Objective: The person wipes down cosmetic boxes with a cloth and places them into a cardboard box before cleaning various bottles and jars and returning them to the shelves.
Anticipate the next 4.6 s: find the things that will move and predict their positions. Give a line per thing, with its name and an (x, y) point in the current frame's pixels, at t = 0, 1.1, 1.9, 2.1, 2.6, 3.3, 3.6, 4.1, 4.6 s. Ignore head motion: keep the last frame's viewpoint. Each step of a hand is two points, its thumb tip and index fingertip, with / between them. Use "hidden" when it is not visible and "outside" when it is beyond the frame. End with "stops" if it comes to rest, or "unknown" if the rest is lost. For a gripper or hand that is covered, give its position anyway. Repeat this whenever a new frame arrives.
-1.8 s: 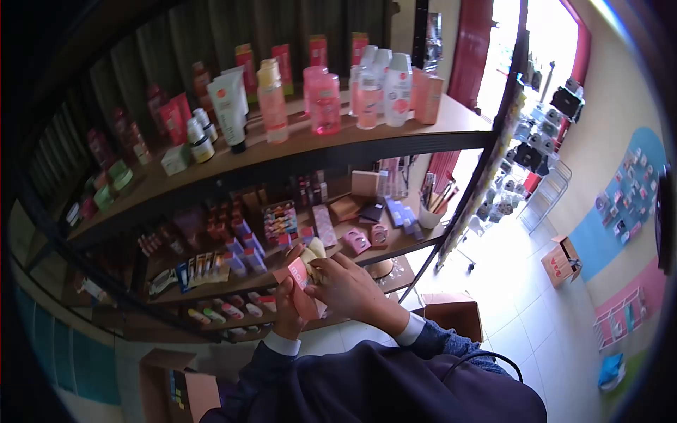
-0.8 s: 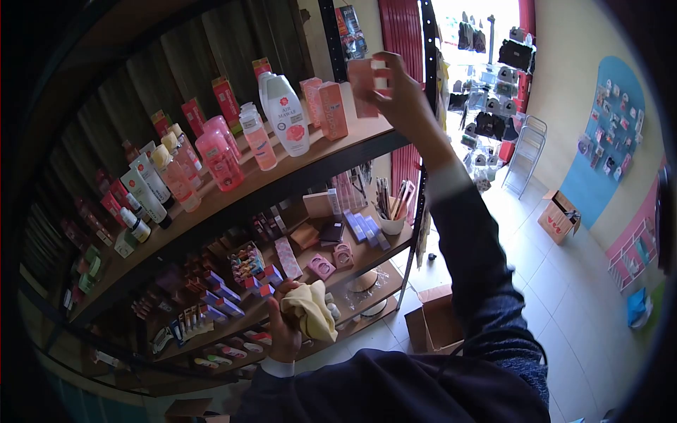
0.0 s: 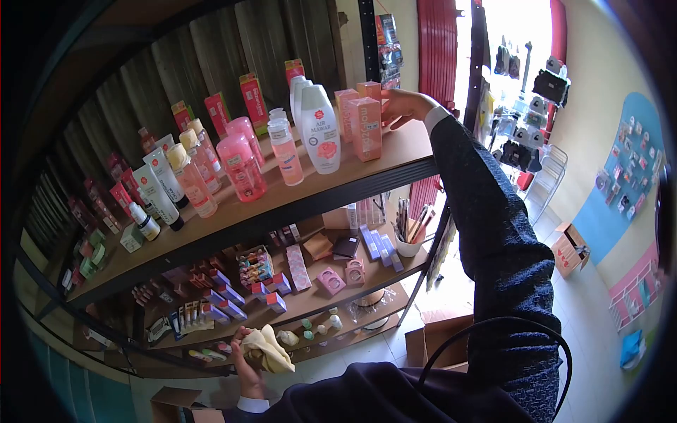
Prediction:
yellow cloth: (267, 349) (256, 361) (218, 377) (190, 399) (189, 412) outside (138, 402) (157, 410) (179, 385)
gold cosmetic box: hidden hidden hidden outside outside outside (122, 417) (128, 402) (118, 397)
left hand: (227, 343)/(245, 332) (221, 357)/(234, 347) (203, 384)/(206, 376) (184, 415)/(185, 399) outside outside (135, 419)/(133, 415) (124, 401)/(127, 388) (110, 386)/(118, 376)
right hand: (372, 116)/(369, 103) (350, 107)/(347, 105) (221, 384)/(207, 350) (194, 398)/(193, 386) (182, 401)/(182, 397) outside/(142, 422) (140, 403)/(134, 400) (151, 396)/(150, 393) (178, 370)/(172, 365)

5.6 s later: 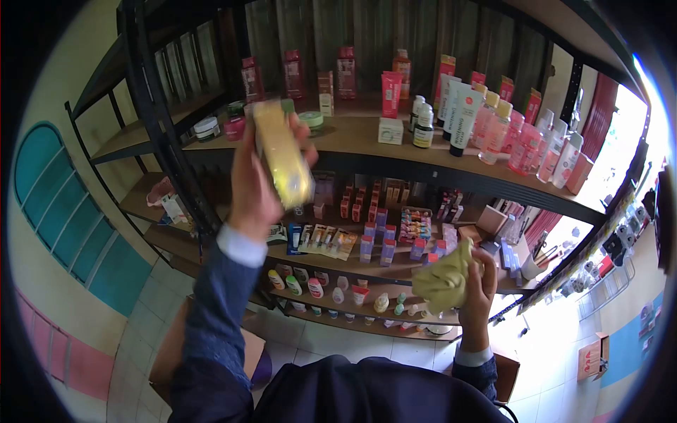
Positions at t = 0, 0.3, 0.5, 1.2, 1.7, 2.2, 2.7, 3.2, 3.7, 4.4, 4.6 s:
yellow cloth: (444, 278) (272, 224) (241, 234) (193, 174) (204, 193) (204, 199) (196, 206) (195, 207) (197, 217) (220, 226) (215, 227)
gold cosmetic box: (281, 153) (254, 265) (209, 258) (190, 200) (340, 95) (347, 103) (347, 103) (347, 103) (347, 103) (347, 101) (321, 92)
brown and white cosmetic box: (326, 93) (326, 93) (326, 93) (326, 93) (326, 93) (326, 93) (310, 93) (300, 84) (277, 54) (383, 92) (359, 83)
left hand: (246, 133)/(281, 123) (233, 244)/(268, 233) (194, 240)/(226, 230) (165, 211)/(193, 186) (170, 211)/(194, 196) (170, 215)/(195, 202) (165, 222)/(188, 210) (166, 222)/(189, 211) (171, 226)/(186, 223) (195, 228)/(203, 227) (192, 230)/(199, 229)
right hand: (469, 265)/(468, 255) (277, 242)/(275, 212) (245, 176)/(238, 140) (189, 209)/(188, 177) (343, 89)/(350, 65) (327, 67)/(333, 49) (321, 76)/(317, 65) (312, 70)/(307, 59) (295, 35)/(293, 18) (349, 90)/(352, 73) (327, 81)/(329, 67)

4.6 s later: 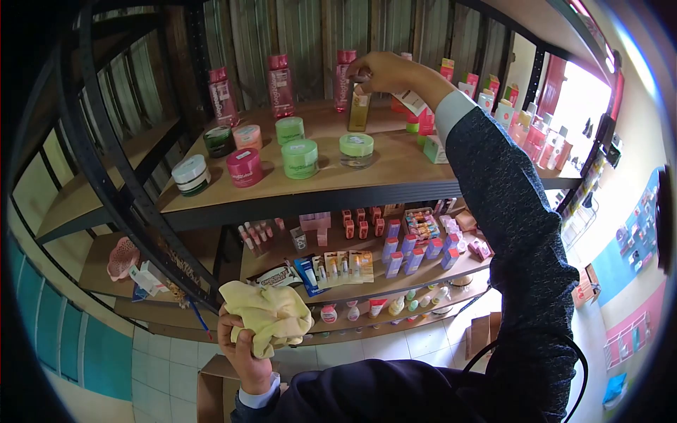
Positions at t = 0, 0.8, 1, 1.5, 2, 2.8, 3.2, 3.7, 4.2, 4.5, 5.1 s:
yellow cloth: (268, 314) (250, 318) (248, 316) (239, 320) (240, 319) (271, 342) (333, 367) (298, 387) (269, 390) (253, 380) (269, 366)
brown and white cosmetic box: (408, 98) (393, 79) (350, 59) (314, 113) (320, 116) stops
blue cosmetic box: hidden hidden hidden hidden hidden hidden hidden (236, 418) (240, 411) (219, 416) (228, 383)
left hand: (240, 331)/(241, 323) (227, 333)/(228, 328) (225, 332)/(227, 328) (216, 335)/(219, 332) (217, 332)/(219, 331) (244, 358)/(248, 346) (335, 388)/(323, 380) outside (248, 416)/(238, 407) (229, 415)/(219, 412) (228, 392)/(210, 379)
right hand: (360, 94)/(352, 75) (343, 61)/(345, 50) (331, 27)/(325, 26) (316, 95)/(303, 82) (321, 102)/(310, 86) (313, 317)/(288, 280) (337, 366)/(326, 348) (298, 372)/(291, 376) (268, 372)/(263, 380) (251, 369)/(247, 364) (268, 365)/(257, 351)

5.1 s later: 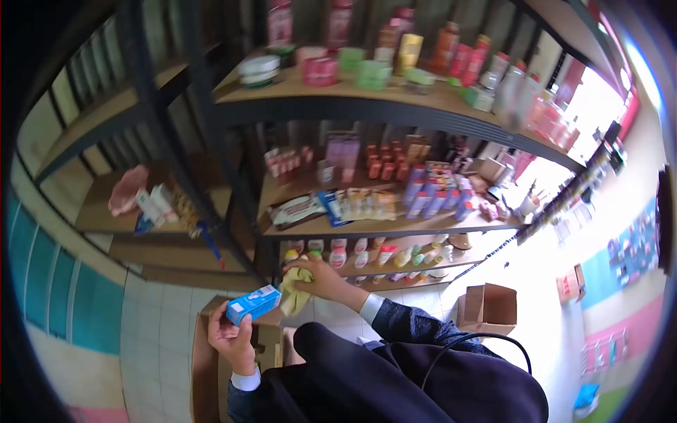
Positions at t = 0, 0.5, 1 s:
yellow cloth: (294, 290) (421, 272) (494, 233)
blue cosmetic box: (253, 305) (431, 247) (487, 259)
left hand: (249, 317)/(229, 302) (426, 257)/(413, 225) (479, 252)/(472, 239)
right hand: (293, 289)/(284, 272) (426, 255)/(414, 253) (499, 241)/(496, 226)

